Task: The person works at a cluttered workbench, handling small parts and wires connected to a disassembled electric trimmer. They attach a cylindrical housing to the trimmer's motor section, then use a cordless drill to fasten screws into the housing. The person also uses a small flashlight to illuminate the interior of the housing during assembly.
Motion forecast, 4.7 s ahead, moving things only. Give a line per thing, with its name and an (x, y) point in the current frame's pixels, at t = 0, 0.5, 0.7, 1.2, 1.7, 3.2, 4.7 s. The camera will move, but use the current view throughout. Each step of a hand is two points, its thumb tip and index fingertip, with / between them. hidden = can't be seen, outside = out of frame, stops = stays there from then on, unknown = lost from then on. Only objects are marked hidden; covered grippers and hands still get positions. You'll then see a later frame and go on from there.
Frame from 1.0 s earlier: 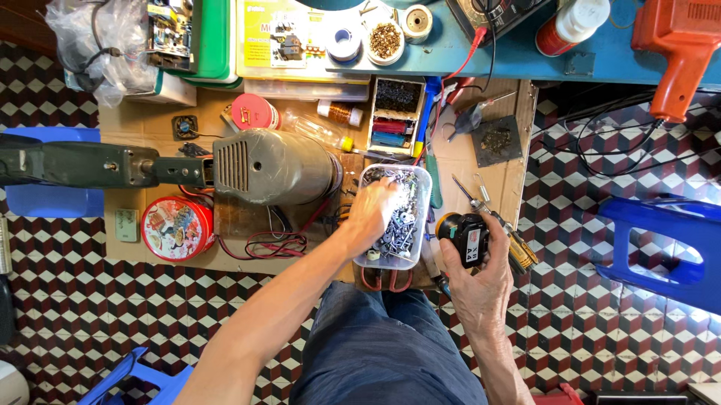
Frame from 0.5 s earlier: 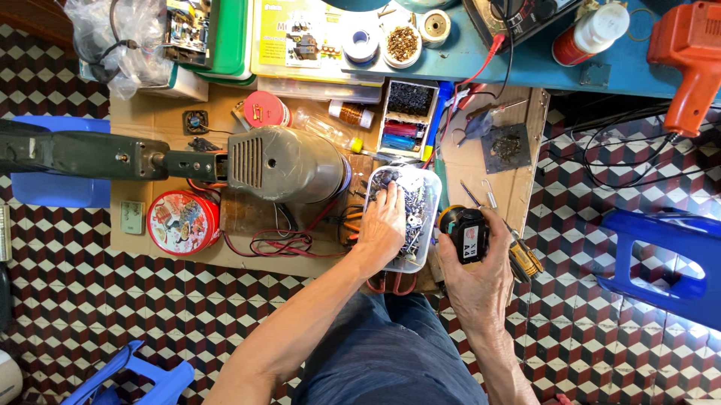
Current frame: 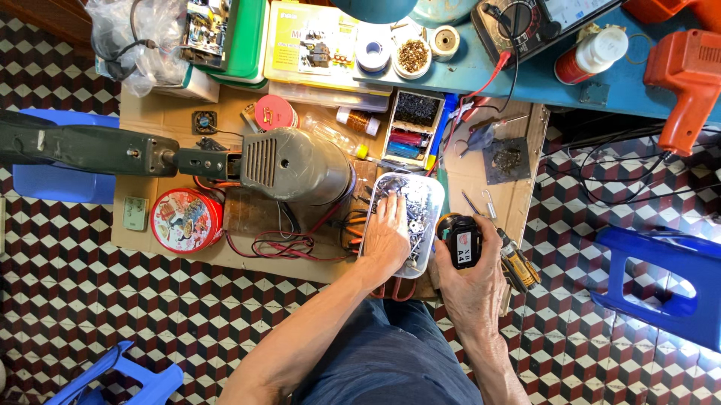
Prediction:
black trimmer motor housing with white label: (461, 240) (471, 252) (464, 257) (470, 283) (469, 289) (451, 276) (458, 288)
left hand: (400, 228)/(398, 195) (396, 242)/(405, 237) (394, 250)/(405, 241) (404, 241)/(415, 229) (426, 256)/(421, 243) (397, 250)/(403, 230) (394, 255)/(398, 240)
right hand: (437, 246)/(481, 217) (450, 253)/(489, 226) (444, 263)/(480, 234) (452, 287)/(486, 261) (451, 293)/(485, 266) (434, 285)/(468, 256) (441, 295)/(468, 264)

